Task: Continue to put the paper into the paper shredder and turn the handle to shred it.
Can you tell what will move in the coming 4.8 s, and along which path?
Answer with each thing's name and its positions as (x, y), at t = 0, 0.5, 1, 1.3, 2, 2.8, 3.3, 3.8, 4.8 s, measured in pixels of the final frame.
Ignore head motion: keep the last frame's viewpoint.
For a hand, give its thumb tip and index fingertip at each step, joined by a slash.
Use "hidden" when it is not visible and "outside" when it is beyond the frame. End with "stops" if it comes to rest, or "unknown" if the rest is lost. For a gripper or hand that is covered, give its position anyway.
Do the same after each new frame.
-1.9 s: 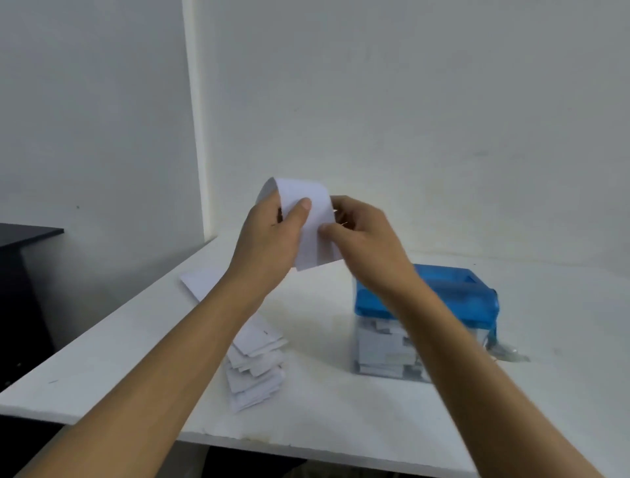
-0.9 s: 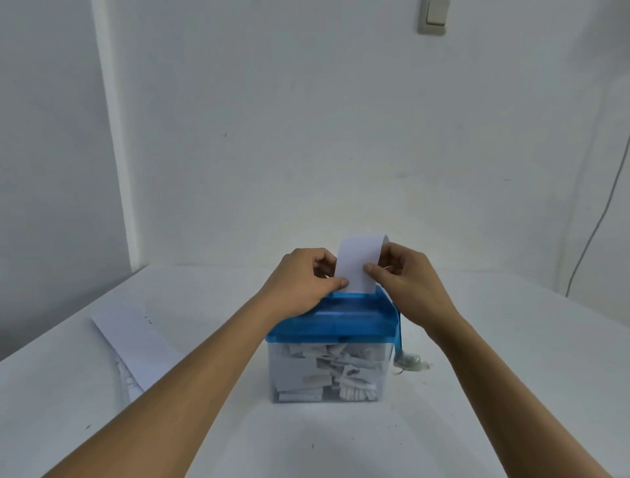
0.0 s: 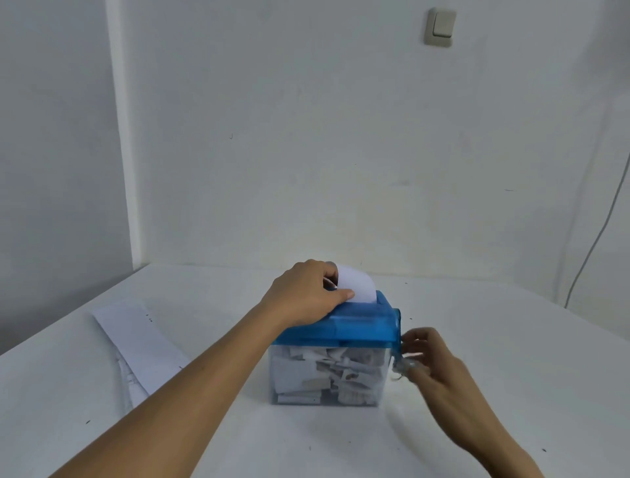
white paper strip: (356, 285) (359, 281) (363, 293) stops
shredder crank handle: (405, 366) (419, 365) (422, 296) (403, 305) (436, 328) (406, 336) (428, 325) (401, 301) (411, 282)
left hand: (351, 289)/(340, 292) (358, 292)/(347, 283) (383, 304)/(343, 317) (390, 321)/(353, 314) (395, 342)/(356, 312) (394, 341)/(354, 304) (398, 344)/(356, 313) (397, 341)/(367, 307) (398, 342)/(370, 304)
right hand: (403, 359)/(401, 343) (412, 373)/(408, 361) (425, 281)/(417, 297) (397, 280)/(404, 295) (428, 311)/(436, 344) (400, 330)/(399, 347) (418, 302)/(452, 339) (390, 280)/(402, 292) (407, 258)/(410, 286)

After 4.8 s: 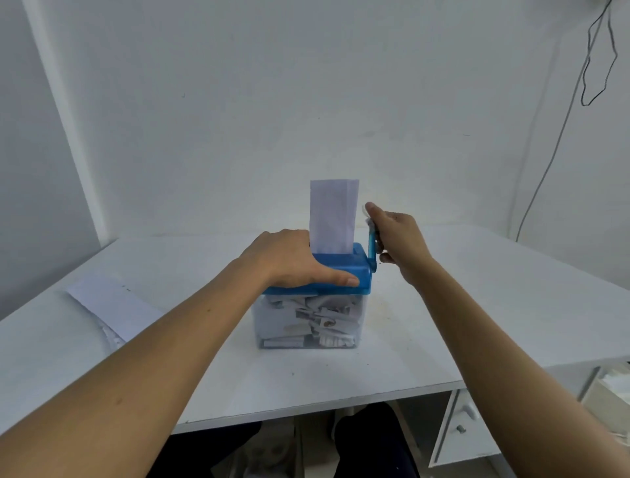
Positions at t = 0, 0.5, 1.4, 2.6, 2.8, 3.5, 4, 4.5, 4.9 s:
shredder crank handle: (372, 225) (374, 279) (377, 227) (391, 282) (388, 243) (378, 267) (393, 242) (377, 263) (362, 233)
left hand: (361, 276)/(337, 249) (344, 284)/(336, 258) (348, 283)/(338, 251) (350, 281)/(331, 259) (349, 280)/(329, 249) (347, 276)/(327, 244) (346, 274)/(322, 253) (349, 276)/(325, 243) (336, 201)/(324, 224)
right hand: (368, 203)/(371, 229) (371, 275)/(370, 289) (374, 195)/(376, 221) (388, 265)/(404, 296) (377, 223)/(394, 244) (365, 256)/(369, 275) (393, 229)/(396, 254) (359, 237)/(359, 256) (356, 220)/(352, 224)

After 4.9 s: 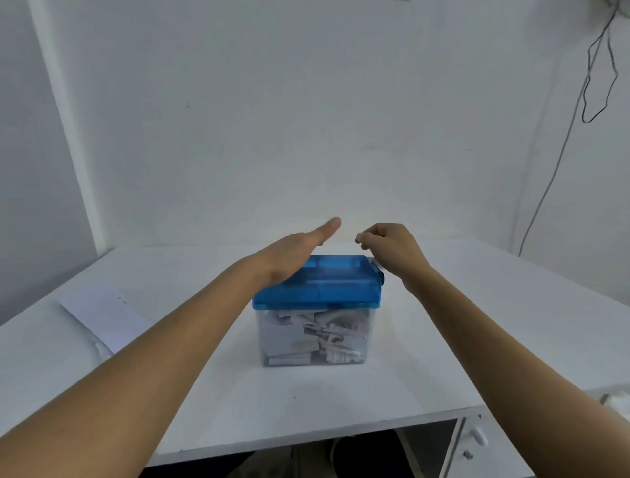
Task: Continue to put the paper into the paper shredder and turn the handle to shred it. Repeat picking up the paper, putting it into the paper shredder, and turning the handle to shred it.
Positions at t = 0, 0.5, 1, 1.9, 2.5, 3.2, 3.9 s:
white paper strips: (106, 318) (106, 318) (88, 327) (98, 331) (98, 332) (101, 332) (107, 330)
shredder crank handle: (368, 248) (378, 266) stops
left hand: (343, 215)/(329, 237) (199, 240)/(207, 234) (116, 339)/(103, 348) (108, 334)/(102, 349) (114, 342)/(103, 342) (125, 347)/(129, 335) (131, 355)/(141, 335)
right hand: (361, 234)/(357, 239) (213, 241)/(215, 248) (140, 345)/(171, 339) (168, 321)/(168, 333) (172, 317)/(167, 326) (154, 340)/(162, 339) (165, 341)/(166, 330)

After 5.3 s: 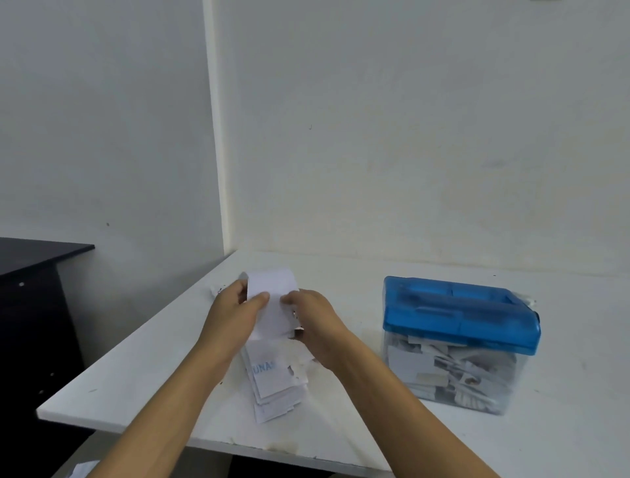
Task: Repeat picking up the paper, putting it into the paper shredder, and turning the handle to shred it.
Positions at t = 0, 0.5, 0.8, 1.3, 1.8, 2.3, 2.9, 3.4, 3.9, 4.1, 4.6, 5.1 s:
white paper strips: (272, 301) (341, 209) (430, 202) (498, 216) (527, 220) (510, 247) (487, 262) (492, 263) (486, 267) (491, 269) (531, 279) (520, 286)
shredder crank handle: (527, 303) (527, 303) (527, 303) (527, 303) (527, 303) (527, 303) hidden hidden (533, 311) (529, 318) (530, 371) (554, 270)
left hand: (265, 291)/(269, 284) (314, 203)/(325, 197) (388, 204)/(375, 194) (436, 209)/(425, 209) (454, 207)/(445, 210) (432, 267)/(428, 249) (422, 282)/(415, 274) (420, 271)/(405, 251) (418, 276)/(406, 260) (419, 275)/(407, 259) (496, 304)/(411, 241) (489, 305)/(410, 243)
right hand: (286, 302)/(273, 301) (341, 225)/(335, 211) (404, 228)/(397, 211) (447, 239)/(435, 233) (472, 239)/(459, 225) (457, 252)/(447, 245) (449, 268)/(441, 256) (450, 273)/(443, 267) (557, 338)/(512, 295) (513, 340)/(506, 285) (511, 374)/(510, 365) (527, 271)/(543, 253)

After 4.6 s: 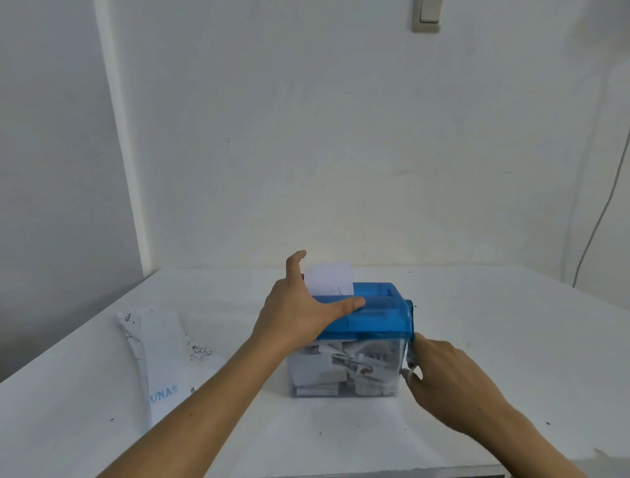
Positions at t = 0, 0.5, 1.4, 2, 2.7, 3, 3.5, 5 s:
shredder crank handle: (411, 357) (419, 267) (441, 316) (414, 320) (419, 274) (411, 297) (423, 362) (419, 351)
left hand: (368, 301)/(309, 248) (366, 302)/(310, 250) (368, 311)/(311, 247) (368, 310)/(311, 246) (371, 314)/(319, 248) (368, 313)/(308, 237) (363, 308)/(307, 252) (368, 310)/(338, 279)
right hand: (399, 362)/(399, 353) (401, 268)/(414, 250) (428, 311)/(434, 336) (397, 305)/(398, 320) (422, 247)/(411, 274) (402, 275)/(403, 288) (422, 322)/(425, 368) (408, 330)/(416, 354)

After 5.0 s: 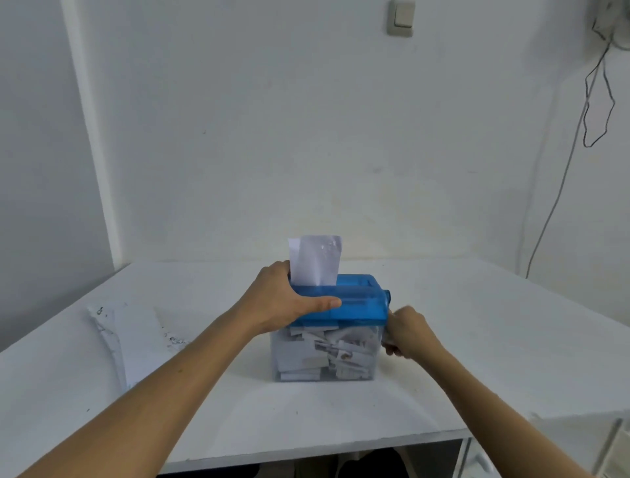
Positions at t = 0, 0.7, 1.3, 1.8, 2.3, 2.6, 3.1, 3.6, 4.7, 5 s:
shredder crank handle: (387, 333) (400, 281) (390, 291) (395, 342) (393, 339) (405, 307) (396, 286) (411, 337) (399, 336) (403, 335)
right hand: (379, 317)/(386, 338) (387, 261)/(399, 282) (374, 260)/(383, 282) (385, 343)/(391, 350) (392, 363)/(385, 341) (400, 326)/(413, 324) (375, 278)/(386, 286) (403, 331)/(404, 359) (393, 339)/(395, 347) (384, 301)/(382, 307)

